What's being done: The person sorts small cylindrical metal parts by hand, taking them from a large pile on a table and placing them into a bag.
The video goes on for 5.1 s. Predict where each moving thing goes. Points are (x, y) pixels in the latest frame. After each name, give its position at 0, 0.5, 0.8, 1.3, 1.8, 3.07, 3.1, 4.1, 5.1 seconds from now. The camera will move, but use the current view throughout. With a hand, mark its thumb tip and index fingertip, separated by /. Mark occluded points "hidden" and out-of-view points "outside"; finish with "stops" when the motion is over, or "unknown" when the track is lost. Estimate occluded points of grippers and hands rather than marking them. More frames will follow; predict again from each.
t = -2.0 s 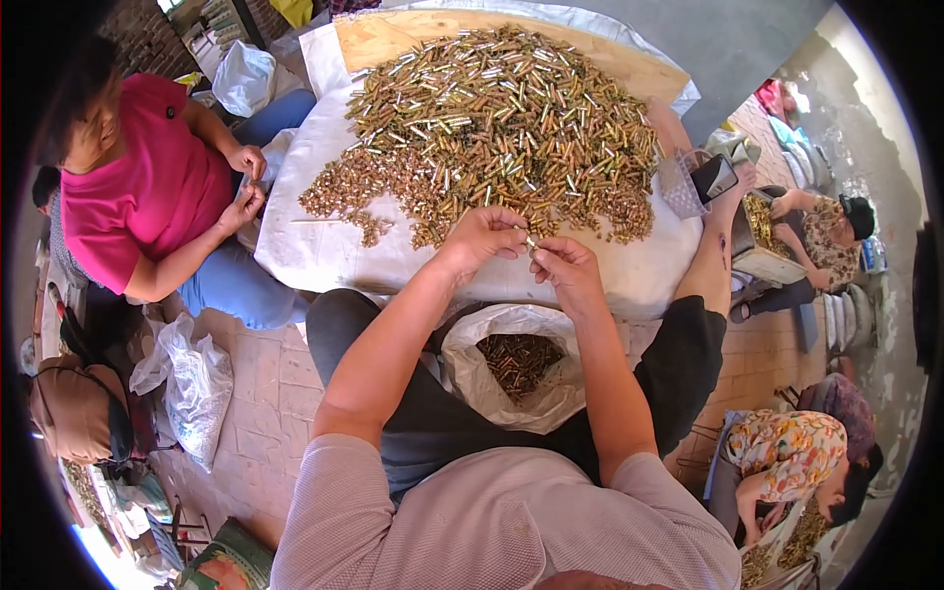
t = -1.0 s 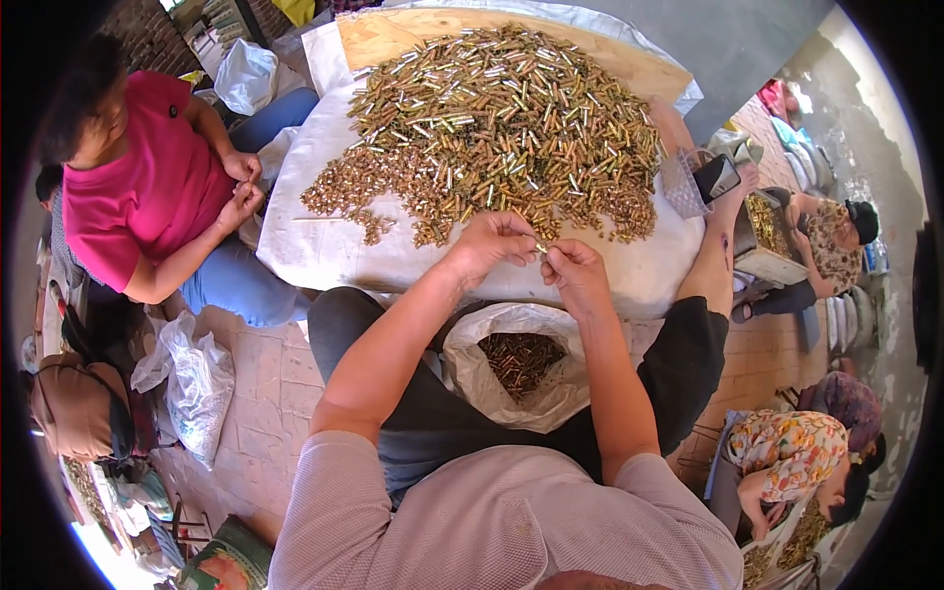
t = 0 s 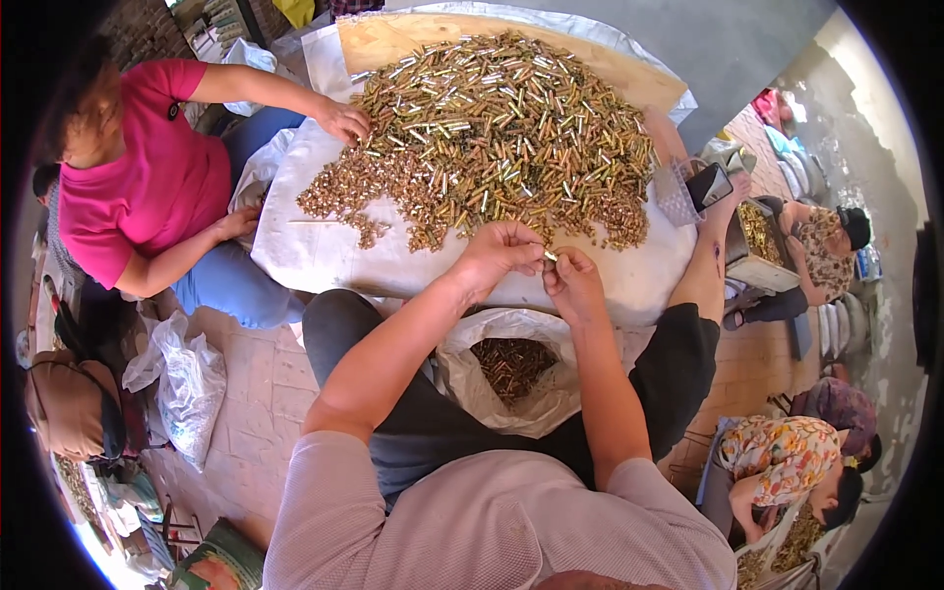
small brass-colored metal cylinder: hidden hidden hidden hidden (501, 225) (536, 252) (535, 252) (549, 257) hidden

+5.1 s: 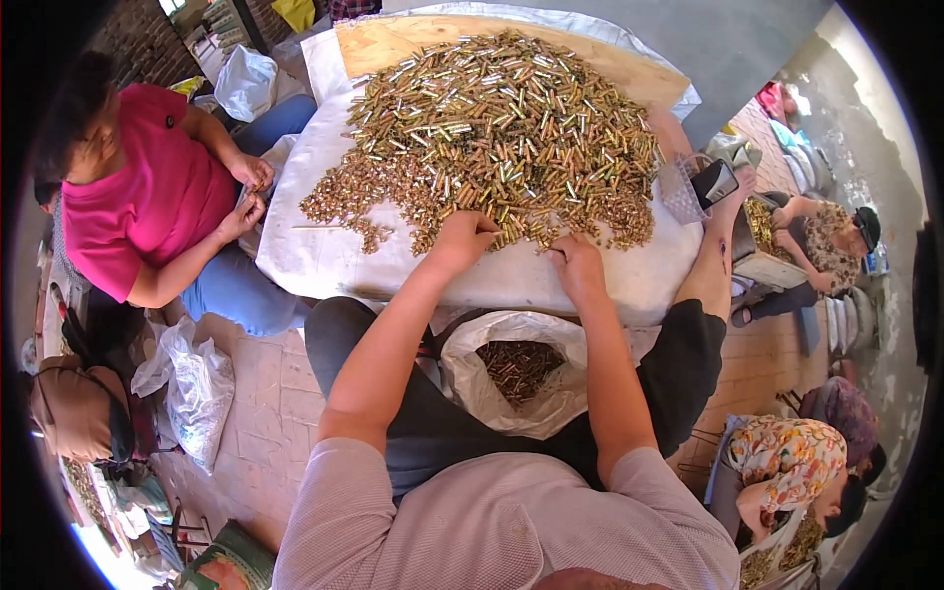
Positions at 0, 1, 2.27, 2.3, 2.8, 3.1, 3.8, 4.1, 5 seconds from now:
small brass-colored metal cylinder: (497, 233) (538, 251) (549, 256) (548, 257) (561, 263) hidden hidden hidden hidden
small brass-colored metal cylinder: hidden hidden hidden hidden hidden hidden (507, 224) (522, 239) (541, 253)
left hand: (488, 237)/(488, 228) (529, 255)/(535, 251) (539, 260)/(545, 257) (540, 259)/(546, 256) (545, 260)/(551, 257) (494, 230)/(483, 220) (500, 232)/(500, 220) (518, 230)/(519, 225) (533, 244)/(532, 242)
right hand: (553, 253)/(556, 245) (561, 244)/(556, 250) (564, 243)/(555, 254) (565, 242)/(556, 254) (574, 250)/(567, 260) (534, 295)/(536, 299) (549, 256)/(549, 249) (546, 250)/(544, 250) (556, 250)/(553, 249)

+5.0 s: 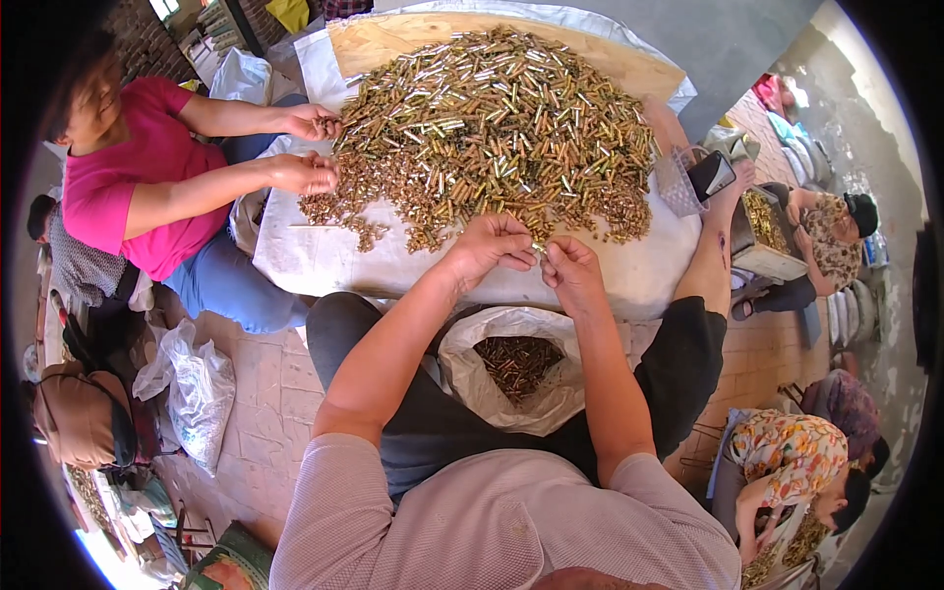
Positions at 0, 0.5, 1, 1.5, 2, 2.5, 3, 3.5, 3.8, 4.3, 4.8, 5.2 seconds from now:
small brass-colored metal cylinder: hidden hidden hidden hidden hidden (538, 246) (542, 247) (545, 254) (548, 254) (529, 308) hidden hidden
left hand: (528, 239)/(528, 237) (537, 243)/(538, 244) (481, 231)/(473, 223) (488, 229)/(477, 223) (491, 242)/(488, 236) (530, 255)/(537, 246) (535, 251)/(539, 245) (538, 255)/(543, 251) (541, 256)/(544, 253) (496, 221)/(492, 222) (506, 243)/(509, 240) (506, 252)/(507, 250)
right hand: (552, 245)/(548, 243) (560, 247)/(555, 247) (533, 278)/(533, 277) (538, 253)/(539, 247) (535, 252)/(534, 252) (555, 236)/(551, 239) (557, 238)/(553, 243) (557, 244)/(553, 250) (557, 245)/(551, 251) (541, 282)/(541, 286) (544, 244)/(545, 234) (544, 245)/(547, 244)

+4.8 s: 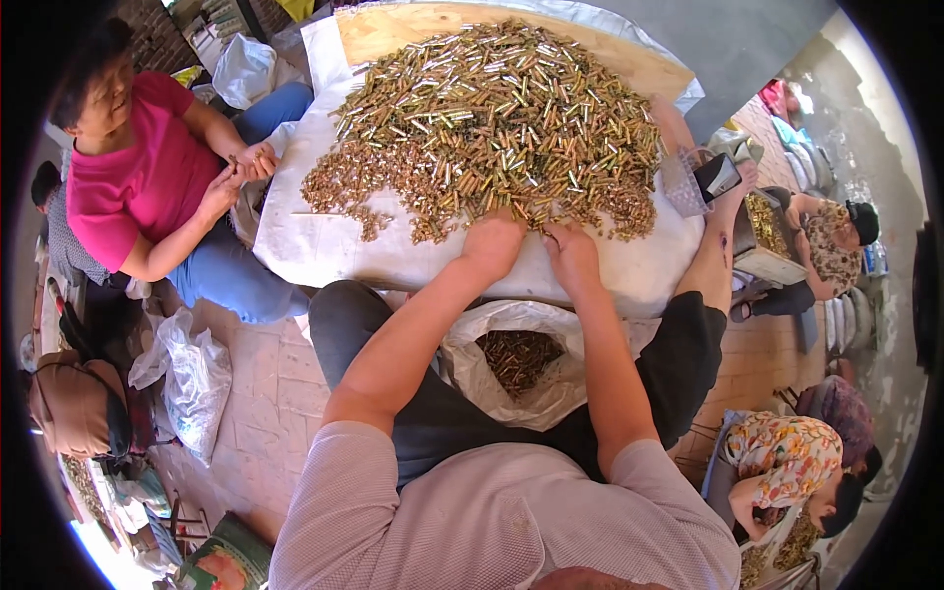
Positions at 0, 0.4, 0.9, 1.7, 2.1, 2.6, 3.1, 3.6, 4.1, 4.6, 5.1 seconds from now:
small brass-colored metal cylinder: hidden hidden (528, 237) (539, 241) (545, 245) (548, 256) hidden hidden hidden hidden hidden
left hand: (509, 237)/(513, 234) (510, 246)/(510, 244) (519, 243)/(524, 240) (530, 241)/(534, 238) (533, 243)/(537, 242) (541, 244)/(543, 242) (479, 239)/(484, 234) (495, 237)/(498, 227) (520, 238)/(527, 233) (527, 239)/(532, 236) (529, 241)/(531, 242)
right hand: (547, 239)/(549, 229) (547, 240)/(550, 239) (543, 239)/(542, 234) (551, 241)/(550, 237) (556, 240)/(552, 240) (567, 248)/(566, 253) (547, 242)/(548, 233) (548, 240)/(553, 237) (550, 243)/(555, 241) (550, 235)/(545, 233) (549, 240)/(546, 238)

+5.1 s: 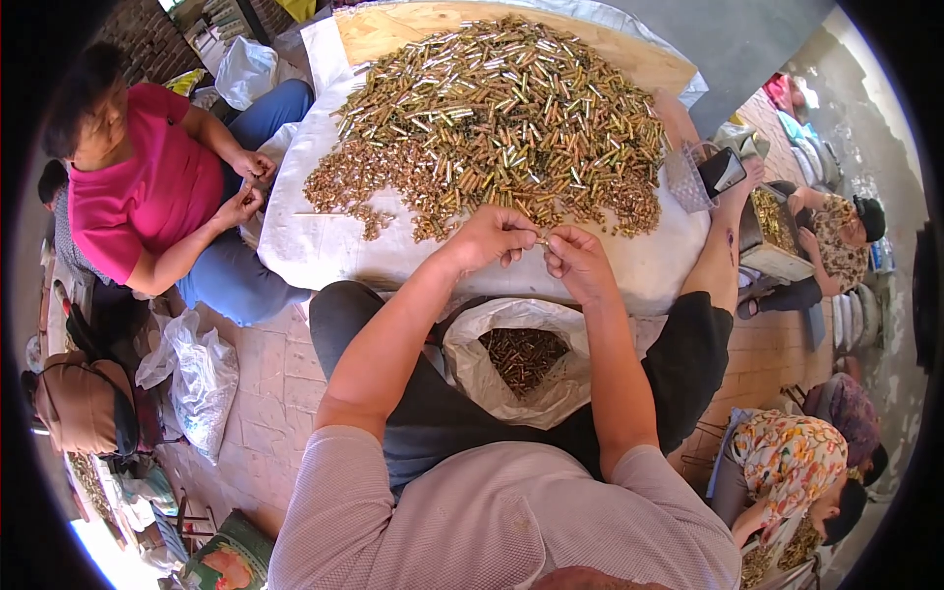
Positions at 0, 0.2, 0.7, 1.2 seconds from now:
small brass-colored metal cylinder: (541, 242) (545, 245) (527, 281) hidden
left hand: (534, 238)/(536, 239) (538, 241)/(539, 243) (522, 224)/(521, 221) (521, 236)/(517, 230)
right hand: (554, 237)/(551, 235) (556, 239)/(551, 240) (545, 264)/(546, 267) (559, 234)/(562, 225)

